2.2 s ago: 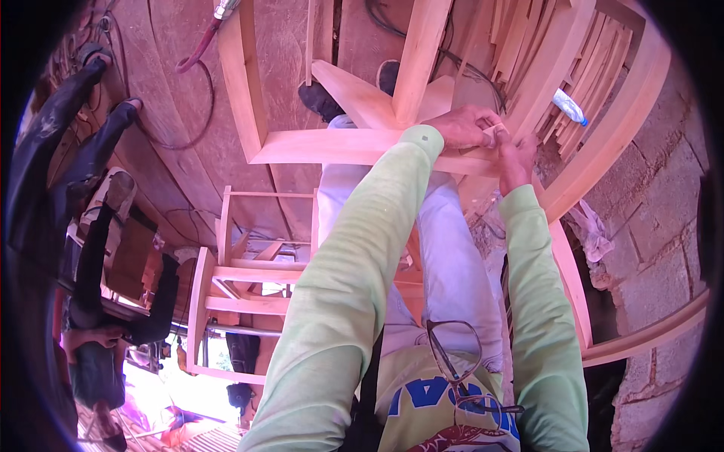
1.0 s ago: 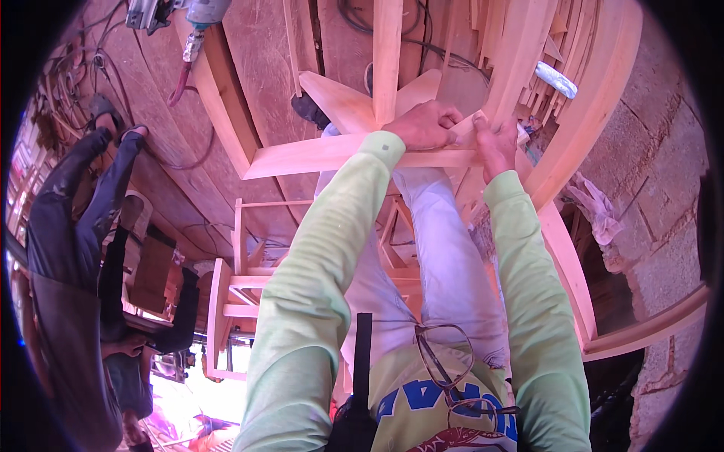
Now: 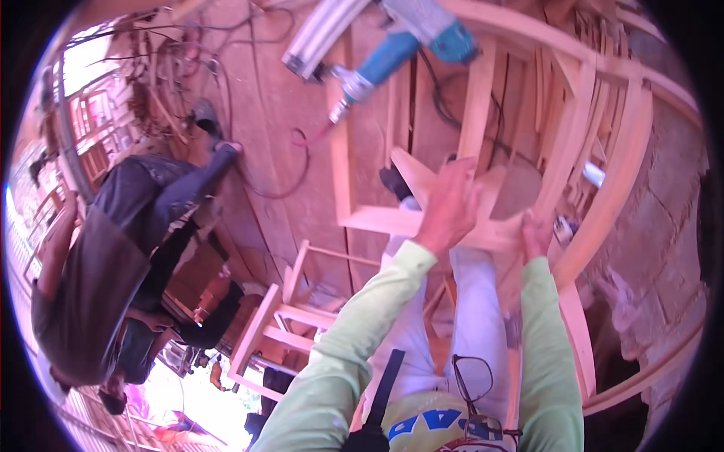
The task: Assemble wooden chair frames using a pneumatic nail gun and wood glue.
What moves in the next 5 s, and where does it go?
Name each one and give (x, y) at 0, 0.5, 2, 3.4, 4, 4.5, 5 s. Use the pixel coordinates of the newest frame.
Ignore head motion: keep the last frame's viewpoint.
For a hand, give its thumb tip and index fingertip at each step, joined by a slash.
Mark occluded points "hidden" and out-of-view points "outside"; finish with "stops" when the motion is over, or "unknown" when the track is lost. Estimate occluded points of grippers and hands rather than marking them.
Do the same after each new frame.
teal and silver pneumatic nail gun: (390, 45) (371, 24) (444, 188) (443, 184) (439, 187) (445, 189) (446, 191)
left hand: (478, 189)/(472, 160) (380, 55)/(358, 18) (460, 200)/(452, 202) (458, 200)/(452, 195) (454, 204)/(448, 202) (458, 207)/(454, 204) (459, 209)/(456, 209)
right hand: (527, 208)/(546, 202) (515, 200)/(543, 198) (518, 202)/(539, 202) (516, 201)/(542, 201) (505, 208)/(543, 209) stops

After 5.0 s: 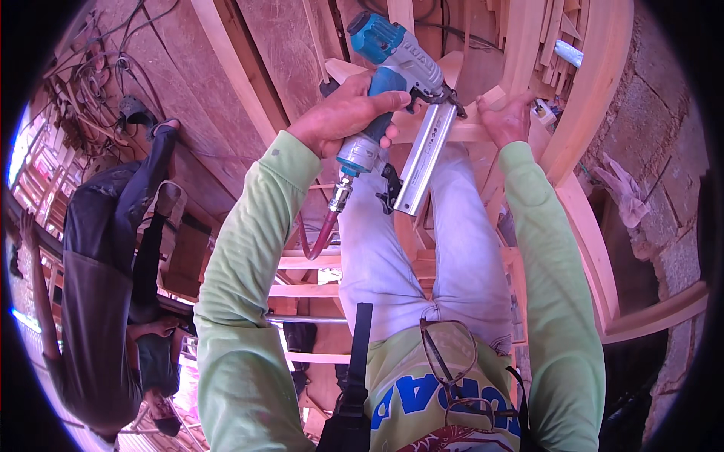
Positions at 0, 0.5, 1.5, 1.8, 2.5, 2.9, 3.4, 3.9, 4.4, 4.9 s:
right hand: (481, 97)/(523, 92) (480, 97)/(521, 93) (482, 89)/(523, 89) (543, 70)/(526, 70) (534, 79)/(529, 76) (544, 75)/(529, 70) (511, 78)/(526, 75) (508, 105)/(524, 101) (506, 103)/(523, 100) (501, 116)/(527, 101)

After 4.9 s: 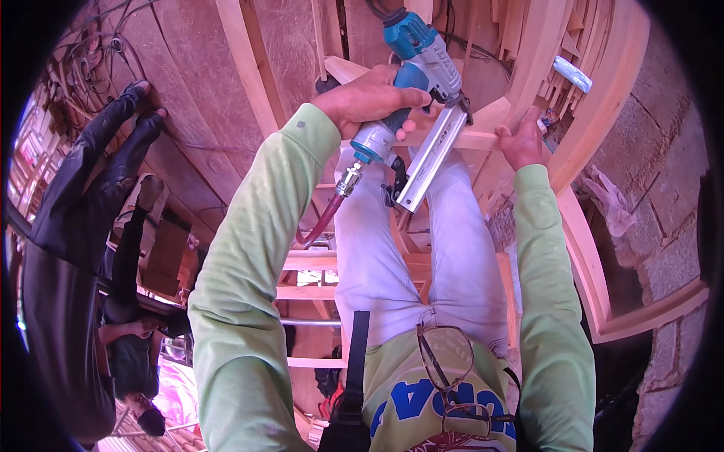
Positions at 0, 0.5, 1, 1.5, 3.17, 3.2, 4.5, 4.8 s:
right hand: (500, 124)/(527, 111) (499, 128)/(525, 112) (496, 128)/(525, 113) (539, 83)/(527, 79) (523, 76)/(512, 89) (523, 75)/(512, 88) (522, 77)/(517, 90) (497, 93)/(504, 90)

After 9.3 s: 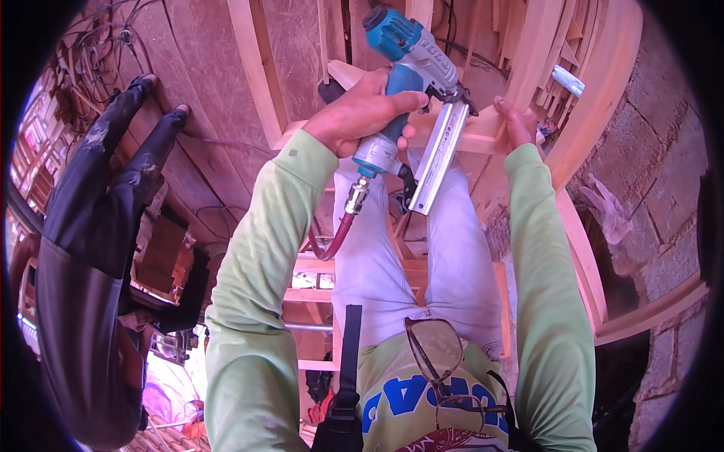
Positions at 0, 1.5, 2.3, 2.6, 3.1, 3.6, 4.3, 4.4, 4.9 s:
teal and silver pneumatic nail gun: (412, 84) (422, 82) (437, 70) (442, 71) (440, 71) (436, 70) (441, 65) (442, 65) (450, 62)
left hand: (426, 101)/(420, 101) (438, 100)/(436, 100) (455, 88)/(450, 91) (456, 86)/(455, 93) (461, 86)/(456, 92) (455, 85)/(451, 90) (458, 83)/(457, 87) (459, 83)/(458, 86) (468, 78)/(466, 83)
right hand: (496, 98)/(502, 102) (505, 80)/(508, 83) (542, 89)/(525, 82) (542, 88)/(526, 83) (544, 82)/(529, 80) (545, 82)/(531, 78) (545, 82)/(527, 79) (545, 83)/(527, 80) (545, 78)/(541, 78)

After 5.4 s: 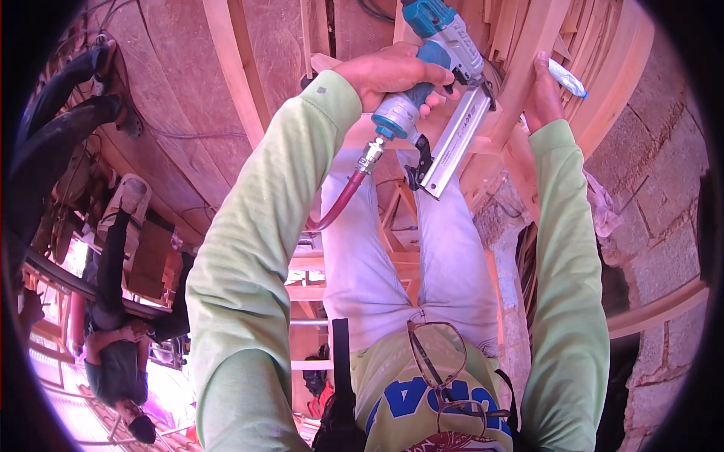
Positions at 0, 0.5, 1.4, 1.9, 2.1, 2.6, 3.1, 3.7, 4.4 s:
teal and silver pneumatic nail gun: (438, 61) (429, 65) (434, 66) (432, 63) (435, 66) (425, 66) (431, 70) (435, 65) (403, 87)
left hand: (452, 81)/(451, 89) (446, 84)/(445, 87) (453, 84)/(450, 89) (448, 84)/(447, 90) (448, 91)/(447, 90) (442, 80)/(435, 84) (444, 83)/(445, 89) (451, 82)/(447, 85) (415, 103)/(413, 101)
right hand: (541, 53)/(522, 52) (534, 89)/(513, 81) (543, 36)/(527, 38) (546, 43)/(528, 36) (543, 45)/(524, 37) (538, 36)/(528, 46) stops

